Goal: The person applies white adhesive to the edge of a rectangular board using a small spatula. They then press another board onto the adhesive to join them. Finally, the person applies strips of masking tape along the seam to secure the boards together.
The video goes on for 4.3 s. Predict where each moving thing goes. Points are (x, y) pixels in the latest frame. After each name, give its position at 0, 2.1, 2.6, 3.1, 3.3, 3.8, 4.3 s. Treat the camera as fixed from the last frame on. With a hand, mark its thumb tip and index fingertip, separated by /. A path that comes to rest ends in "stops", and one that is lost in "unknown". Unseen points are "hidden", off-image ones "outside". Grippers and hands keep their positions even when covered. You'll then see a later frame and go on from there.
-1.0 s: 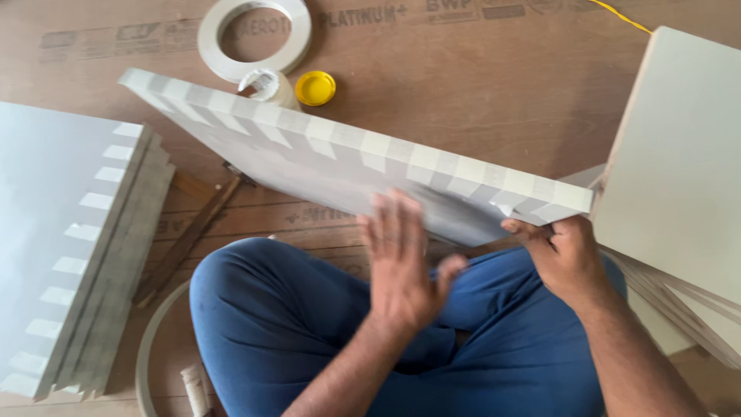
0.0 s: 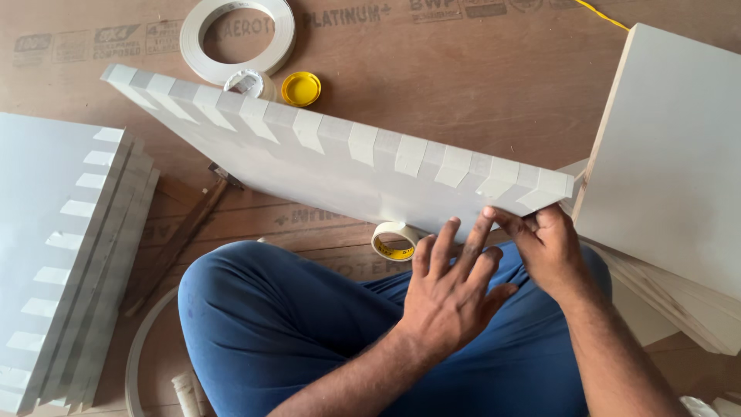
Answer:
white board with masking tape strips: (336, 160) (40, 84) outside outside (30, 209) stops
white board with bare plywood edge: (669, 151) (669, 151) (669, 151) (669, 151) (669, 151) (669, 151) (713, 163)
left hand: (513, 291)/(495, 250) outside outside outside (46, 267)/outside (425, 198)/(430, 192) (590, 183)/(556, 172)
right hand: (503, 213)/(502, 200) (486, 234)/(493, 213) (473, 238)/(477, 226) (456, 245)/(463, 230) (459, 244)/(467, 227) (674, 240)/(669, 240) outside

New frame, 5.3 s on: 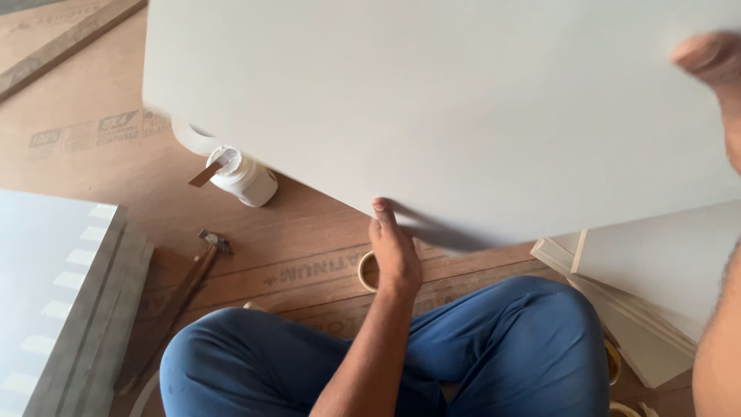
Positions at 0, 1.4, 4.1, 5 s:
white board with bare plywood edge: (452, 110) (395, 196) hidden (398, 202)
small flat brown glue spatula: (207, 174) (207, 174) (195, 147) (51, 102)
left hand: (375, 206)/(398, 198) (344, 213)/(301, 126) (175, 152)/(182, 156) (64, 134)/(63, 131)

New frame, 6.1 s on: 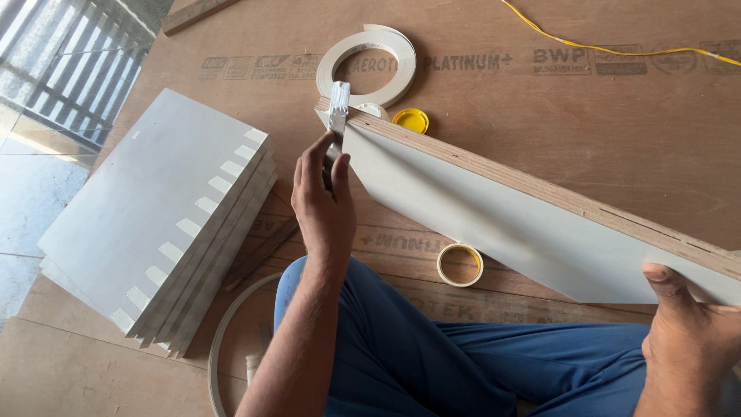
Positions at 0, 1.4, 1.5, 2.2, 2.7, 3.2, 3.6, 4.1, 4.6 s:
small flat brown glue spatula: (336, 125) (326, 125) (308, 120) (296, 93) (391, 147) (455, 200) (409, 152) (454, 182) (486, 169)
left hand: (345, 156)/(331, 135) (315, 162)/(311, 137) (302, 151)/(298, 127) (293, 114)/(292, 99) (357, 183)/(369, 156) (415, 238)/(422, 212) (388, 183)/(390, 159) (425, 218)/(430, 196) (454, 200)/(456, 174)
right hand: (644, 266)/(667, 256) (642, 277)/(667, 268) (643, 278)/(669, 266) (640, 277)/(668, 267) (639, 276)/(665, 274) (639, 278)/(664, 268) (632, 276)/(655, 271) (638, 273)/(666, 265) (631, 271)/(653, 264)

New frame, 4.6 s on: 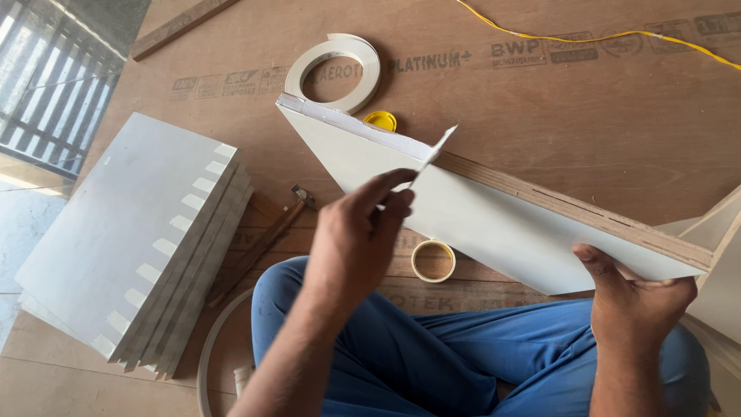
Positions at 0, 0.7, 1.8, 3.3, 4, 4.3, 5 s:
white board with bare plywood edge: (480, 208) (479, 206) (478, 208) (465, 213) (479, 214) stops
small flat brown glue spatula: (427, 162) (400, 151) (447, 165) (478, 178) (338, 123) (339, 124) (358, 186)
left hand: (400, 196)/(401, 171) (393, 194)/(391, 170) (439, 200)/(433, 176) (460, 225)/(459, 192) (326, 152)/(326, 139) (317, 166)/(321, 146) (324, 203)/(334, 202)
right hand: (581, 245)/(602, 237) (579, 244)/(599, 236) (578, 244)/(594, 236) (571, 249)/(585, 239) (575, 248)/(590, 244) (577, 247)/(596, 242) (584, 250)/(610, 240)

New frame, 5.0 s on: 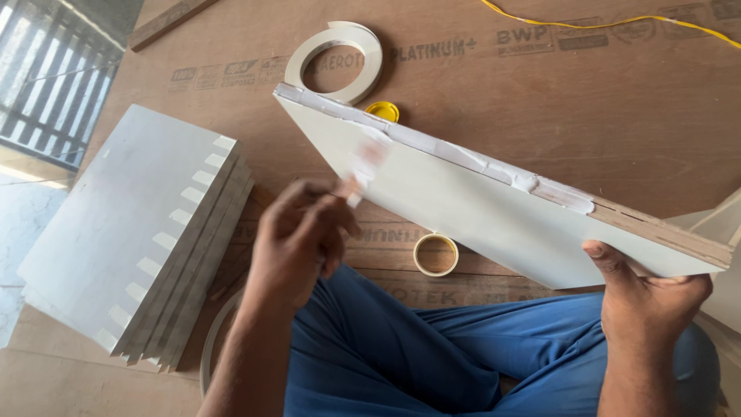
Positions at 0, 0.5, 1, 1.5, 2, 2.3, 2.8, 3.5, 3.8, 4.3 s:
small flat brown glue spatula: (359, 174) (337, 114) (334, 155) (260, 117) (253, 92) (265, 102) (241, 103) (303, 115) (306, 107) (331, 92)
left hand: (324, 192)/(334, 190) (345, 152)/(338, 134) (328, 199)/(327, 178) (258, 155)/(259, 125) (248, 112)/(252, 90) (254, 133)/(257, 108) (240, 134)/(237, 113) (320, 135)/(316, 130) (311, 144)/(306, 137) (338, 132)/(332, 121)

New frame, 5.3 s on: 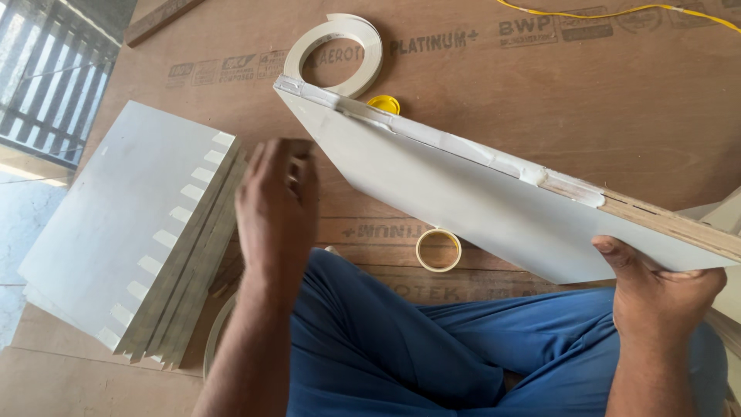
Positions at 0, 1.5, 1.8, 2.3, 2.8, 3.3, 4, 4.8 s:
small flat brown glue spatula: hidden (367, 172) (279, 106) (383, 129) (351, 157) (381, 139) (276, 138) (259, 100)
left hand: (309, 158)/(306, 153) (337, 187)/(334, 188) (265, 129)/(263, 122) (354, 161)/(353, 152) (338, 173)/(337, 172) (349, 161)/(351, 154) (274, 153)/(271, 150) (256, 123)/(254, 117)

